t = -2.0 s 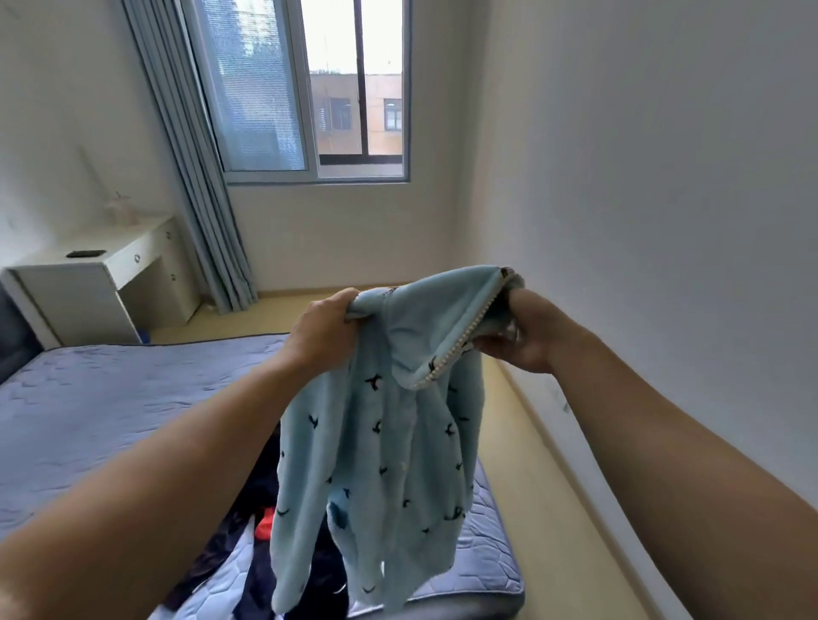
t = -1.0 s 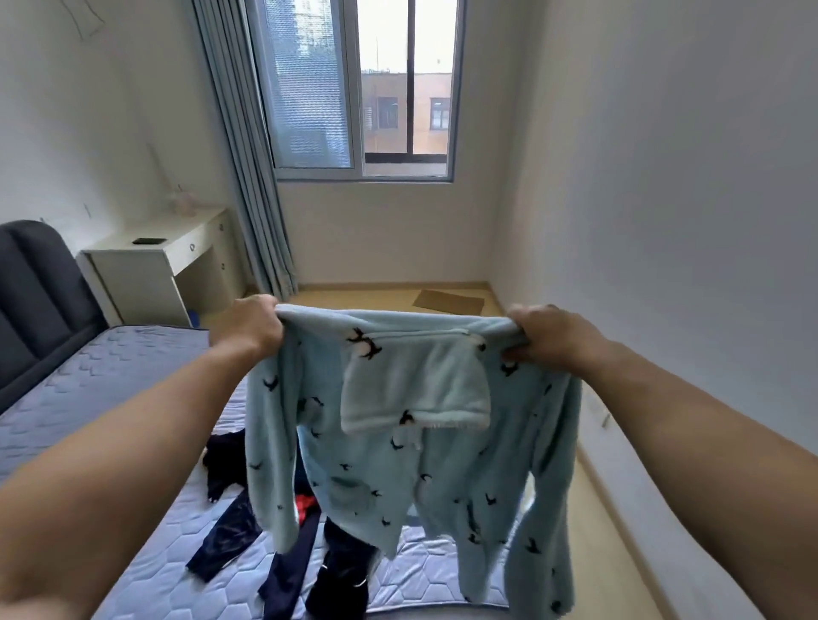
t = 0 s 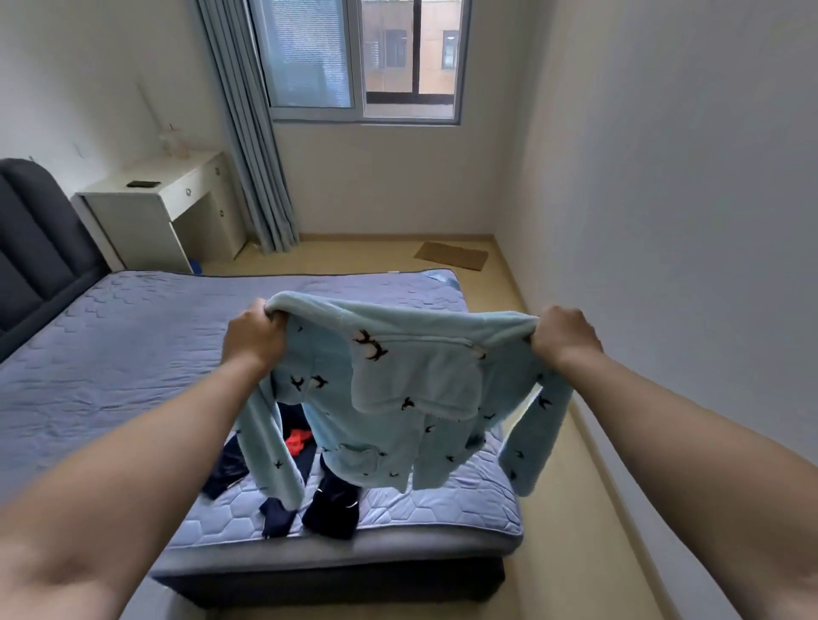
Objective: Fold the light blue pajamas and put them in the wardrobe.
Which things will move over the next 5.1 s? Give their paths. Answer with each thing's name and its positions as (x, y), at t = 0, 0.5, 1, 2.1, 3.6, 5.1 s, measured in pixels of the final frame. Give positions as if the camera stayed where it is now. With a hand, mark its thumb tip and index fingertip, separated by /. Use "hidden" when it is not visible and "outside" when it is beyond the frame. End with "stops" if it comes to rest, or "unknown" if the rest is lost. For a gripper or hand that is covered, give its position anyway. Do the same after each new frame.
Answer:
light blue fleece pajama top: (406, 403) (423, 498) (383, 498) (393, 449) (400, 427) (415, 406)
left hand: (281, 304)/(273, 319) (248, 443)/(247, 444) (271, 422)/(266, 425) (362, 408)/(352, 408) (469, 436)/(470, 446) (534, 422)/(533, 425)
right hand: (546, 328)/(543, 330) (519, 442)/(529, 427) (474, 404)/(479, 400) (427, 406)/(426, 402) (479, 433)/(478, 435) (495, 371)/(494, 375)

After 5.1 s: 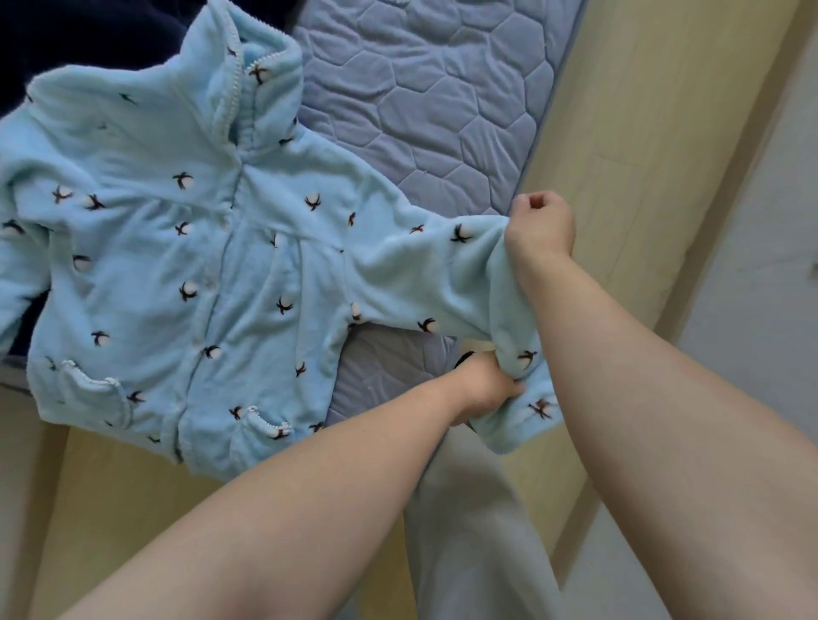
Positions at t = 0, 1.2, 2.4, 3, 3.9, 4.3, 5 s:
light blue fleece pajama top: (204, 268) (187, 299) (191, 306) (184, 288) (198, 288) stops
left hand: (520, 389)/(518, 381) (105, 382)/(145, 390) (242, 418)/(232, 421) (315, 310)/(321, 317) (348, 313)/(356, 327) (120, 329)/(122, 354) (50, 292)/(65, 307)
right hand: (524, 196)/(516, 205) (259, 355)/(264, 354) (306, 353)/(316, 336) (305, 197)/(303, 154) (364, 188)/(368, 153) (276, 311)/(272, 295) (152, 326)/(152, 314)

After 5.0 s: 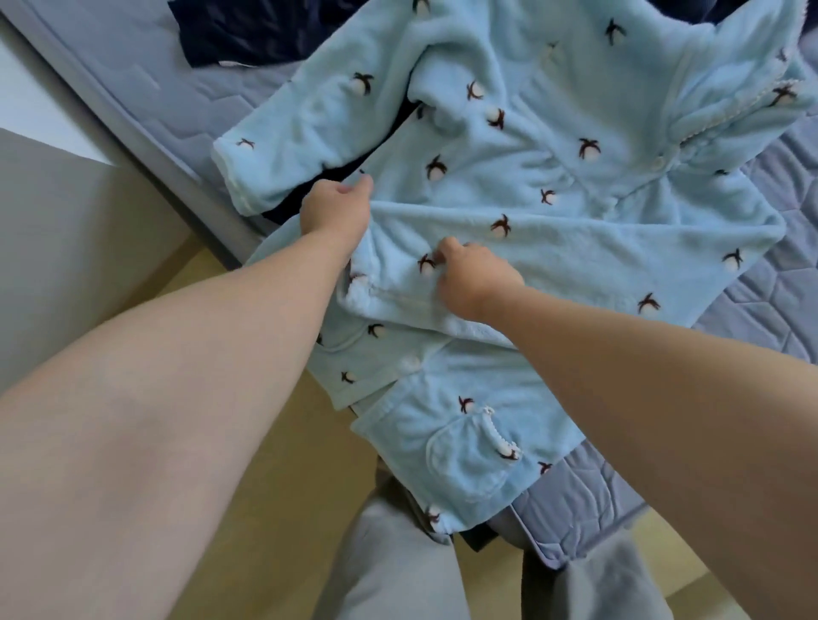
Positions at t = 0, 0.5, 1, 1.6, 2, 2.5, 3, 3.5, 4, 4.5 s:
light blue fleece pajama top: (518, 262) (527, 226) (560, 254) (563, 255) (548, 246) (534, 236) (525, 245) (523, 247) (519, 248) (517, 251)
left hand: (364, 177)/(351, 197) (349, 98)/(345, 97) (507, 205)/(516, 201) (463, 129)/(457, 130) (462, 194)/(458, 184) (507, 318)/(504, 322) (508, 397)/(509, 391) (544, 368)/(528, 364) (484, 387)/(466, 382) (485, 416)/(478, 397)
right hand: (450, 274)/(442, 257) (480, 191)/(476, 216) (664, 198)/(597, 244) (553, 313)/(529, 302) (508, 261)/(534, 279) (488, 261)/(505, 274) (539, 318)/(530, 311) (574, 377)/(549, 357) (564, 417)/(558, 412) (542, 450)/(555, 438)

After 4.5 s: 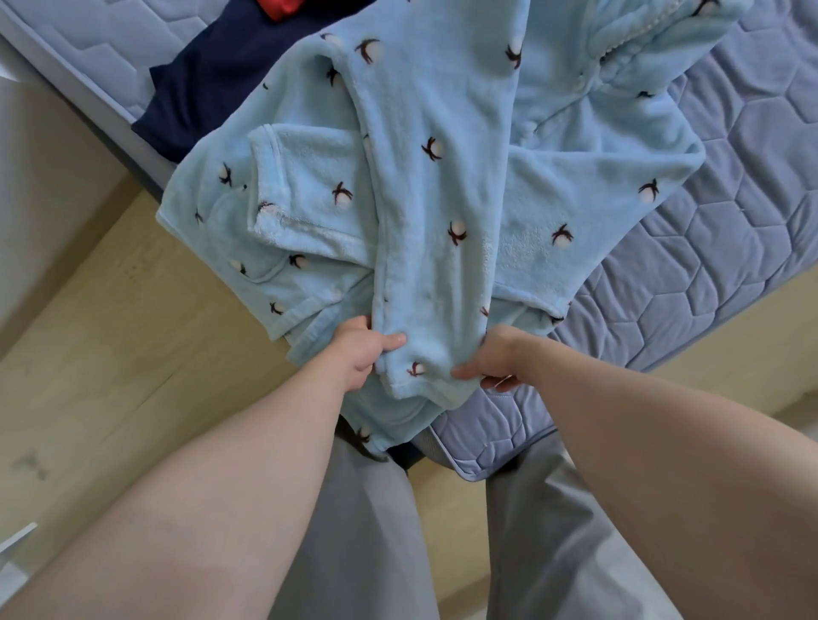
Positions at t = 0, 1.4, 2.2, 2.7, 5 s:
light blue fleece pajama top: (437, 179) (439, 167) (465, 169) (476, 170) (440, 287)
left hand: (404, 344)/(399, 327) (333, 24)/(332, 35) outside outside unknown
right hand: (452, 375)/(470, 365) outside (621, 80)/(631, 58) (662, 152)/(656, 162) (574, 327)/(569, 312)

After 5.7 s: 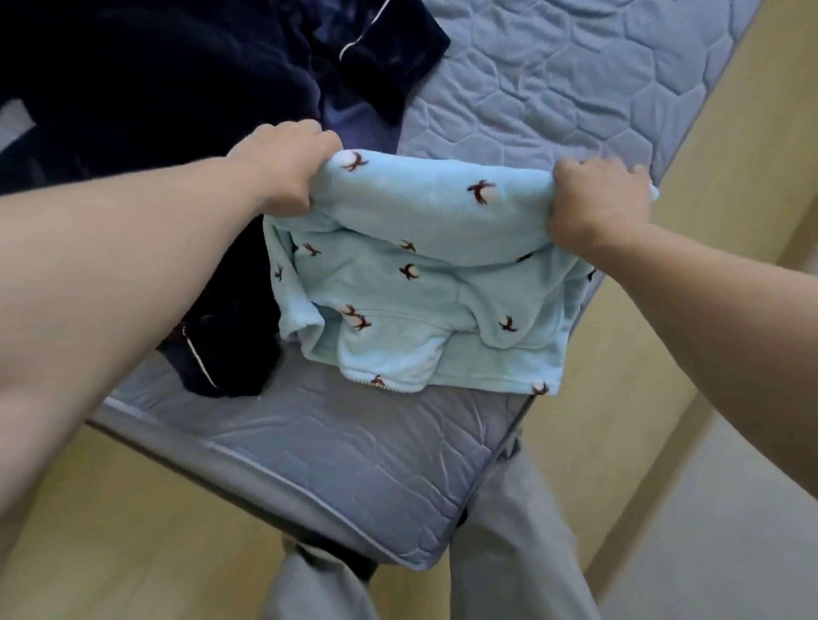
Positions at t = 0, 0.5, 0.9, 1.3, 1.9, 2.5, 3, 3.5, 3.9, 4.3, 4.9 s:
light blue fleece pajama top: (428, 262) (423, 248) (420, 247) (419, 247) (425, 249) (435, 227) (407, 313) (406, 328) (407, 317) (403, 313) (352, 230)
left hand: (308, 201)/(322, 166) (323, 277)/(298, 252) (263, 324)/(257, 323) (256, 318)/(205, 304) (362, 176)/(387, 126) (346, 150)/(350, 120) (303, 359)/(300, 325) (314, 357)/(297, 357) (328, 322)/(365, 328) (325, 322)/(371, 302) (307, 267)/(351, 258)
right hand: (571, 210)/(566, 188) (528, 245)/(524, 202) (504, 330)/(498, 306) (504, 322)/(501, 299) (527, 222)/(526, 165) (552, 171)/(547, 145) (527, 382)/(508, 346) (481, 377)/(495, 361) (468, 352)/(488, 291) (472, 358)/(487, 285) (484, 329)/(459, 326)

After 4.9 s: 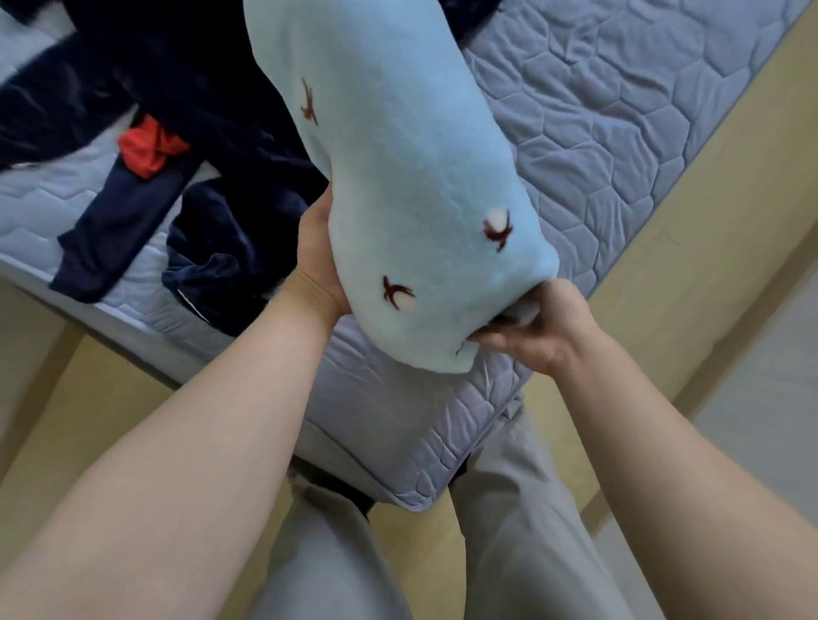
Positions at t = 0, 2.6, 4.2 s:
light blue fleece pajama top: (403, 160) (415, 293) (406, 293)
left hand: (356, 191)/(405, 180) (350, 145)/(367, 154) (390, 310)/(404, 323)
right hand: (512, 276)/(486, 273) (465, 342)/(455, 335) (451, 287)/(424, 282)

